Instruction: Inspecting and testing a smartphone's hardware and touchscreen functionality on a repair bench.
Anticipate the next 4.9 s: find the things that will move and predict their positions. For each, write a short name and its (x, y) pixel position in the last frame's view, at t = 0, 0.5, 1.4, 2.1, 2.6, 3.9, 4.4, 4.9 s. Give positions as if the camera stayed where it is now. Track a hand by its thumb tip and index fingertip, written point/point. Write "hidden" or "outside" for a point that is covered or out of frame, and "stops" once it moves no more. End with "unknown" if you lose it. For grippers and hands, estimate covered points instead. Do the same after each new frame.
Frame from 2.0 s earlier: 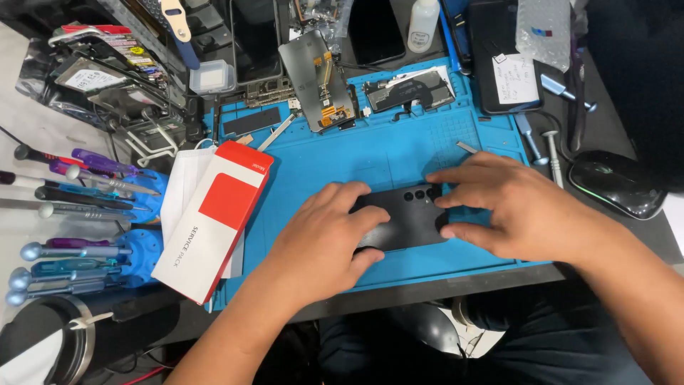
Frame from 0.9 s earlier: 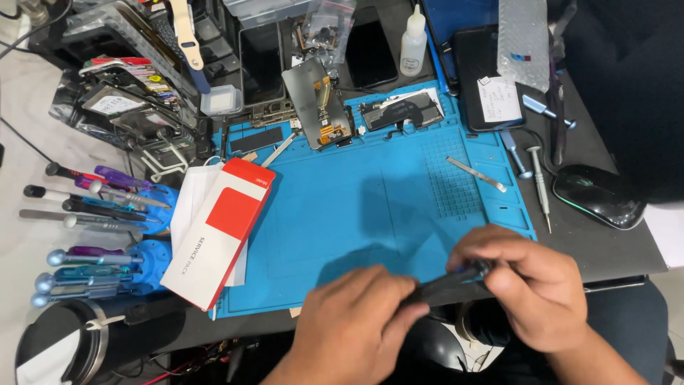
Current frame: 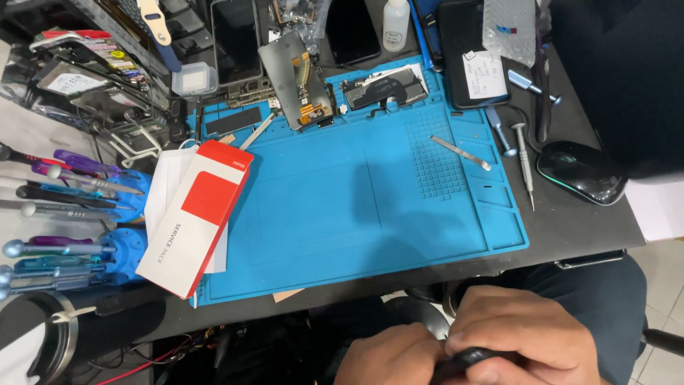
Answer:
black smartphone with blue pull tab: (457, 366) (452, 377) (456, 381) outside outside (492, 370) (464, 348) (403, 187)
left hand: (466, 363)/(432, 376) (450, 375)/(443, 358) outside (452, 370)/outside (440, 377)/outside (474, 366)/(486, 374) (447, 349)/(466, 331) (342, 185)/(346, 168)
right hand: (476, 368)/(451, 344) (493, 381)/(475, 363) (483, 375)/outside (479, 376)/outside (479, 376)/outside (488, 319)/(468, 338) (449, 301)/(414, 284) (462, 201)/(443, 156)

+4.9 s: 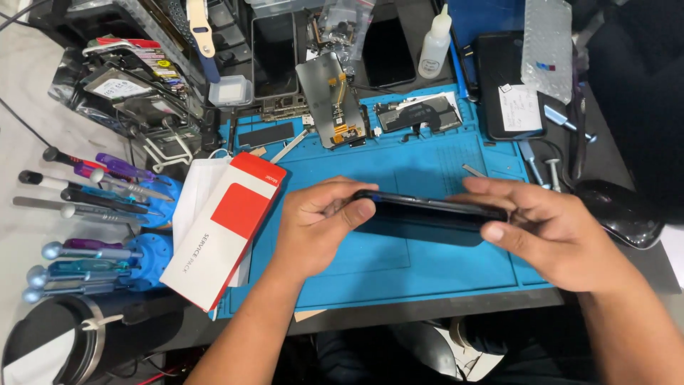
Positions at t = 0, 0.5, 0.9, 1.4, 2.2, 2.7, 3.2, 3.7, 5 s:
black smartphone with blue pull tab: (431, 214) (435, 213) (413, 196) (421, 201) (415, 192) (416, 181) (408, 177) (408, 179) (417, 187)
left hand: (372, 207)/(375, 190) (367, 212)/(372, 194) (379, 203)/(382, 185) (360, 189)/(391, 169) (368, 209)/(386, 210) (394, 166)/(416, 153) (396, 182)/(408, 165) (394, 182)/(408, 169) (408, 199)/(416, 170)
right hand: (489, 233)/(472, 186) (501, 226)/(477, 211) (431, 222)/(425, 210) (426, 189)/(407, 191) (430, 178)/(407, 178) (432, 178)/(408, 171) (433, 197)/(408, 171) (425, 190)/(402, 180) (437, 193)/(436, 159)

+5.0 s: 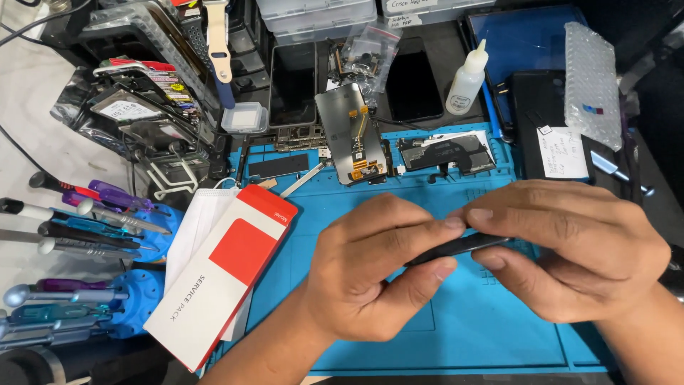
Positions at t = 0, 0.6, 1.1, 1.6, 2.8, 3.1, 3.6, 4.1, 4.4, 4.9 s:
black smartphone with blue pull tab: (457, 247) (460, 235) (462, 198) (446, 249) (436, 250) (438, 233) (429, 229) (419, 234) (417, 231) (419, 227)
left hand: (448, 263)/(459, 228) (431, 253)/(442, 218) (438, 229)/(445, 219) (435, 256)/(421, 244) (424, 255)/(407, 263) (421, 241)/(416, 226) (413, 227)/(417, 220) (389, 239)/(394, 234) (394, 234)/(400, 238) (374, 224)/(388, 212)
right hand: (480, 254)/(479, 212) (482, 237)/(484, 207) (503, 200)/(507, 168) (463, 272)/(450, 249) (449, 260)/(445, 241) (456, 257)/(438, 221) (451, 234)/(436, 220) (454, 242)/(438, 222) (441, 235)/(426, 221) (460, 234)/(449, 217)

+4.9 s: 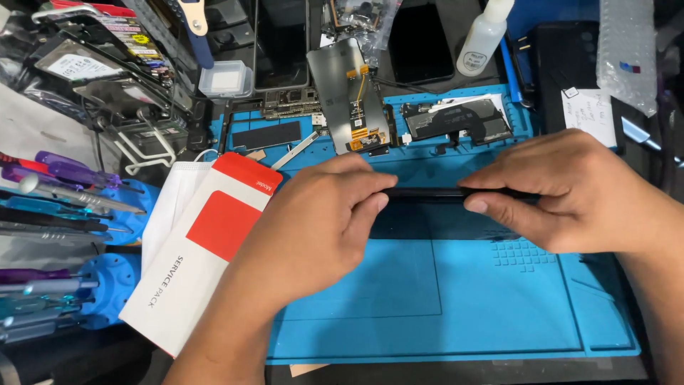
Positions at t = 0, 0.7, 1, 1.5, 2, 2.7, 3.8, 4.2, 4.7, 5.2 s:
black smartphone with blue pull tab: (427, 200) (423, 201) (436, 200) (445, 178) (440, 179) (443, 173) (488, 238) (477, 239) (461, 221) (478, 230)
left hand: (377, 198)/(392, 184) (386, 191)/(373, 211) (381, 175)/(390, 167) (400, 174)/(412, 154) (404, 174)/(418, 153) (406, 184)/(410, 126) (481, 259)/(485, 213) (483, 248)/(482, 216) (475, 237)/(478, 196) (454, 246)/(471, 204)
right hand: (473, 208)/(461, 189) (460, 204)/(446, 179) (470, 188)/(452, 181) (484, 184)/(482, 159) (471, 195)/(458, 158) (498, 172)/(496, 136) (532, 248)/(510, 188) (526, 246)/(502, 202) (533, 231)/(507, 206) (536, 226)/(516, 219)

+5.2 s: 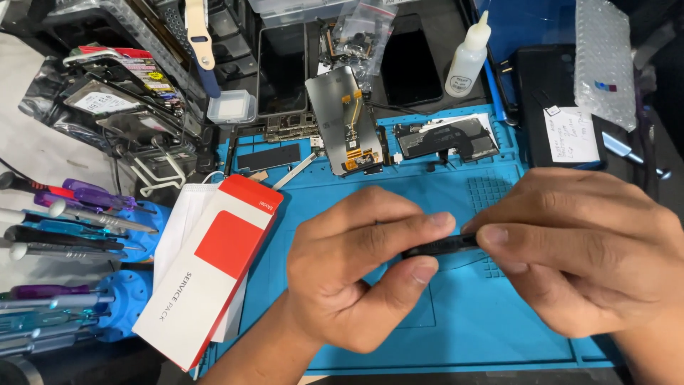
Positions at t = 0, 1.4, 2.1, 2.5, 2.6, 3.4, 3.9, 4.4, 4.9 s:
black smartphone with blue pull tab: (451, 245) (493, 222) (492, 196) (483, 196) (477, 193) (512, 196) (459, 164) (431, 163) (432, 140)
left hand: (427, 260)/(439, 222) (449, 251)/(466, 208) (456, 231)/(474, 212) (448, 225)/(467, 205) (443, 223)/(461, 205) (420, 231)/(424, 205) (397, 211)/(367, 106) (386, 203)/(377, 149) (390, 214)/(386, 179)
right hand: (505, 241)/(487, 235) (528, 228)/(525, 206) (521, 194)/(499, 150) (523, 191)/(510, 153) (510, 199)/(507, 152) (565, 204)/(590, 145) (511, 136)/(494, 119) (519, 170)/(485, 130) (518, 185)/(517, 119)

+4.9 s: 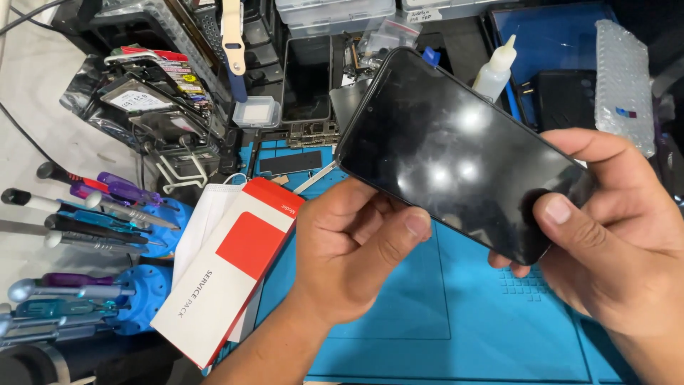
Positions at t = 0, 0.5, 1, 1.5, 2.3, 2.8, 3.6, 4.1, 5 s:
black smartphone with blue pull tab: (462, 155) (457, 164) (450, 183) (489, 152) (474, 163) (444, 176) (438, 185) (431, 179) (457, 216)
left hand: (419, 224)/(415, 189) (448, 241)/(430, 194) (437, 240)/(391, 154) (450, 240)/(458, 185) (436, 212)/(453, 187) (444, 207)/(445, 170) (426, 204)/(433, 167) (429, 203)/(420, 172) (448, 227)/(449, 189)
right hand: (545, 203)/(544, 139) (533, 211)/(525, 155) (505, 231)/(460, 179) (485, 221)/(503, 211) (478, 231)/(481, 216) (458, 248)/(457, 203) (482, 276)/(489, 206) (471, 226)/(490, 160) (541, 187)/(509, 161)

